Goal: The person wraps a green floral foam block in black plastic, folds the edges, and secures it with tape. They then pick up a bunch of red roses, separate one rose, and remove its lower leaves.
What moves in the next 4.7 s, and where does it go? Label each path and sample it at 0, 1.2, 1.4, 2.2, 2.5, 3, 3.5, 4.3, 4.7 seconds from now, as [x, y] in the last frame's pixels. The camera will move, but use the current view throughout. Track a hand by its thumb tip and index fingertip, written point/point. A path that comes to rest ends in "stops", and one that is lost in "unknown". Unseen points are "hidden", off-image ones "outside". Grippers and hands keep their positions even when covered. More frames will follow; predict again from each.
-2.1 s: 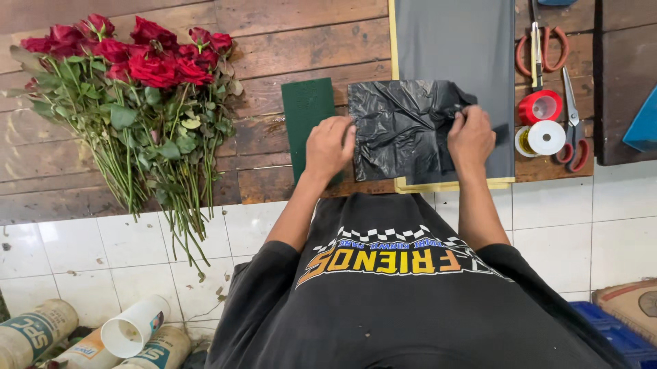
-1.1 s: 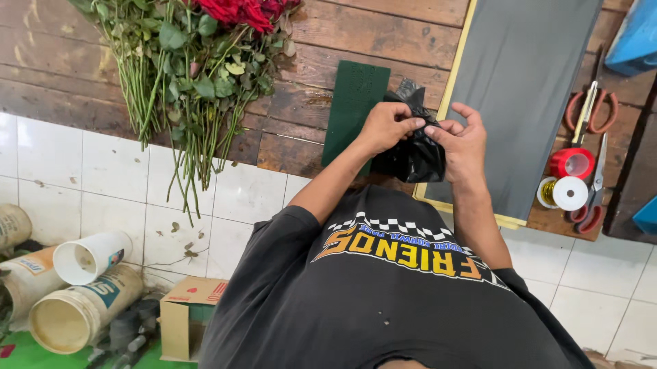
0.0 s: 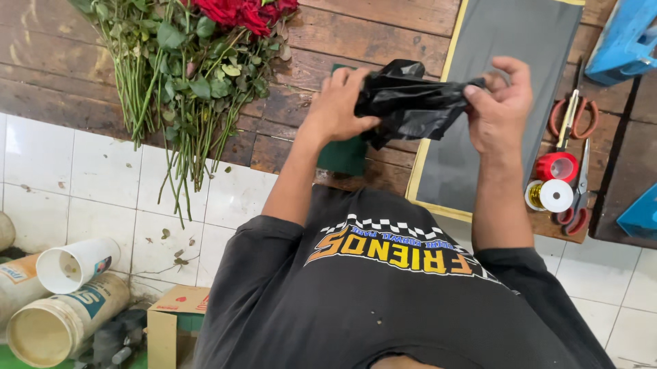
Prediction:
black plastic bag: [413, 103] hidden hidden outside outside [284, 3] [315, 14] [294, 13] [350, 43]
green floral foam block: [346, 133] [346, 133] [346, 133] [349, 117] [356, 108] [338, 102] [366, 100] [351, 130] [371, 111]
right hand: [466, 94]/[497, 69] [416, 77]/[414, 68] [356, 102]/[378, 86] [352, 102]/[381, 68] [366, 78]/[344, 81] [352, 61]/[335, 54] [382, 78]/[374, 73] [347, 80]/[324, 76] [382, 80]/[368, 76]

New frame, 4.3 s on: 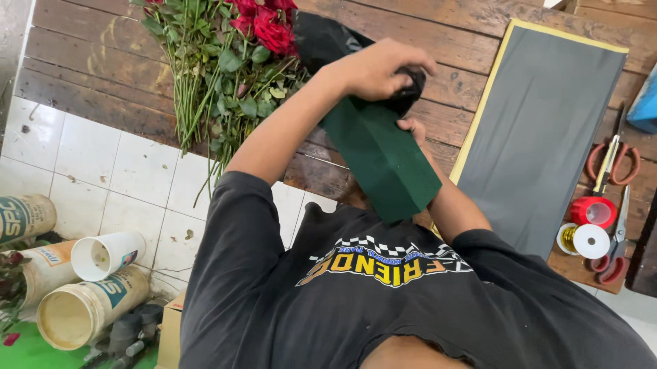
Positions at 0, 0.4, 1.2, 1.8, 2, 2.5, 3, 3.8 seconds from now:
black plastic bag: [344, 51] [390, 77] [421, 99] [426, 108] [433, 101] [427, 114] [417, 103] [425, 106]
green floral foam block: [382, 156] [402, 138] [401, 144] [407, 150] [408, 140] hidden hidden hidden
left hand: [408, 83]/[435, 79] [361, 137]/[356, 110] [353, 163]/[354, 158] [361, 156]/[356, 145] [361, 168]/[351, 153] [401, 151]/[391, 113] [368, 93]/[364, 67] [376, 56]/[372, 30]
right hand: [384, 110]/[362, 104] [417, 112]/[403, 106] [442, 123]/[447, 125] [443, 123]/[459, 127] [440, 108]/[467, 117] [425, 102]/[461, 115] [454, 92]/[469, 88] [552, 78]/[551, 50]

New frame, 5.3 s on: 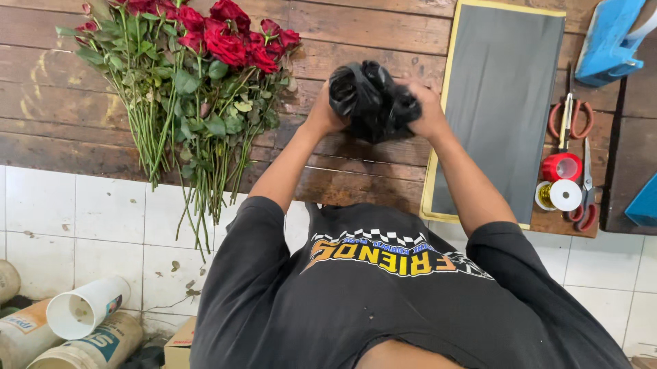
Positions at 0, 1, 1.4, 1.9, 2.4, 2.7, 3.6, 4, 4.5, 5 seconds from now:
black plastic bag: [374, 100] [384, 99] [374, 99] [371, 105] [379, 123] [382, 127] [374, 140] [371, 149] [372, 149] [388, 137]
left hand: [358, 118]/[362, 88] [398, 95]/[394, 85] [397, 66]/[383, 85] [354, 66]/[354, 63] [395, 182]/[385, 186] [391, 193]/[385, 181] [362, 119]/[346, 128] [406, 109]/[405, 129] [378, 81]/[406, 105] [375, 119]/[386, 137]
right hand: [388, 110]/[392, 94] [394, 142]/[419, 77] [345, 97]/[388, 69] [371, 84]/[373, 95] [364, 155]/[372, 144] [365, 144]/[380, 144] [359, 145]/[376, 147] [362, 151]/[376, 150] [364, 137]/[369, 143] [364, 149]/[400, 151]

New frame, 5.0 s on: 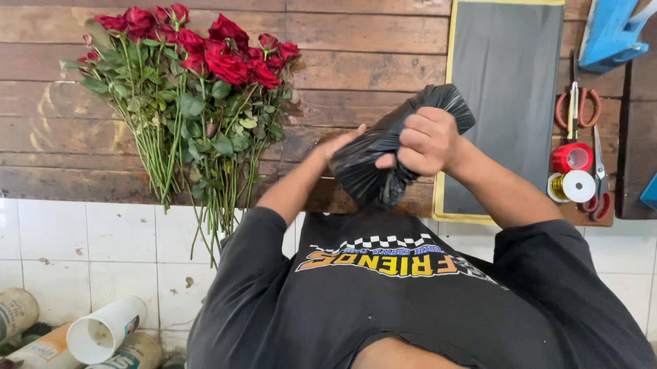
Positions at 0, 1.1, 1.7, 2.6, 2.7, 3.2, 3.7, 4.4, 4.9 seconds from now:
black plastic bag: [398, 146] [410, 139] [384, 110] [391, 131] [404, 123] [401, 139] [384, 122] [379, 141] [375, 143]
left hand: [382, 128]/[395, 144] [389, 166]/[422, 186] [317, 125]/[325, 89] [308, 119]/[361, 126] [327, 136]/[378, 162] [330, 118]/[389, 119] [325, 125]/[344, 125] [398, 139]/[384, 146] [399, 138]/[398, 143]
right hand: [378, 163]/[413, 161] [444, 87]/[444, 99] [411, 91]/[421, 100] [401, 97]/[441, 105] [382, 112]/[420, 119] [397, 128]/[436, 132] [391, 120]/[404, 130] [415, 102]/[420, 121] [408, 129]/[407, 133]

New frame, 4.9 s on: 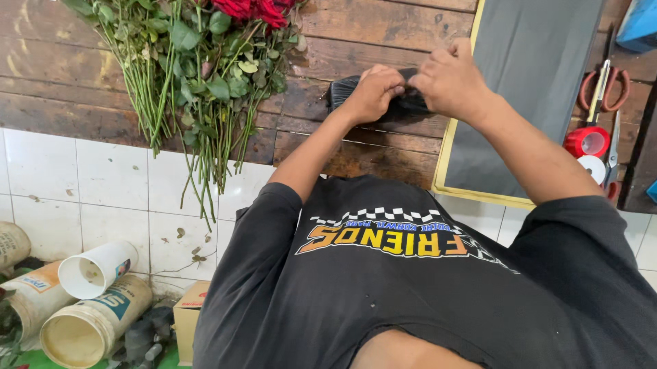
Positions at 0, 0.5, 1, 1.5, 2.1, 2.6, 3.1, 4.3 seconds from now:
left hand: [409, 91]/[407, 97] [417, 88]/[393, 94] [405, 79]/[408, 77] [388, 90]/[387, 93] [392, 79]/[403, 79] [402, 69]/[395, 71] [396, 97]/[386, 109] [397, 93]/[394, 85]
right hand: [420, 82]/[418, 86] [404, 107]/[407, 105] [381, 106]/[379, 92] [400, 92]/[397, 86] [391, 94]/[388, 87] [395, 98]/[396, 94] [398, 95]/[393, 75] [398, 88]/[394, 77]

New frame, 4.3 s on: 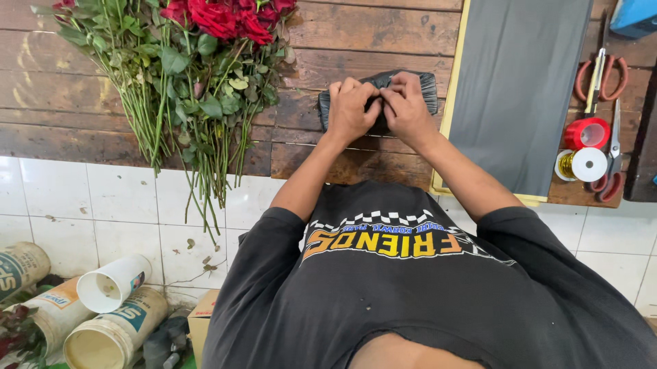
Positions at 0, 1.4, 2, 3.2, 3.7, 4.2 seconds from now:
black plastic bag: [378, 100] [376, 101] [374, 102] [378, 99] [380, 100] [403, 95]
left hand: [384, 103]/[381, 95] [381, 104]/[381, 101] [375, 106]/[372, 105] [389, 112]/[385, 106] [385, 108]/[383, 107] [382, 109]/[392, 79]
right hand: [385, 98]/[380, 88] [381, 104]/[380, 98] [370, 111]/[373, 102] [389, 103]/[395, 107] [387, 103]/[390, 103] [384, 94]/[382, 98]

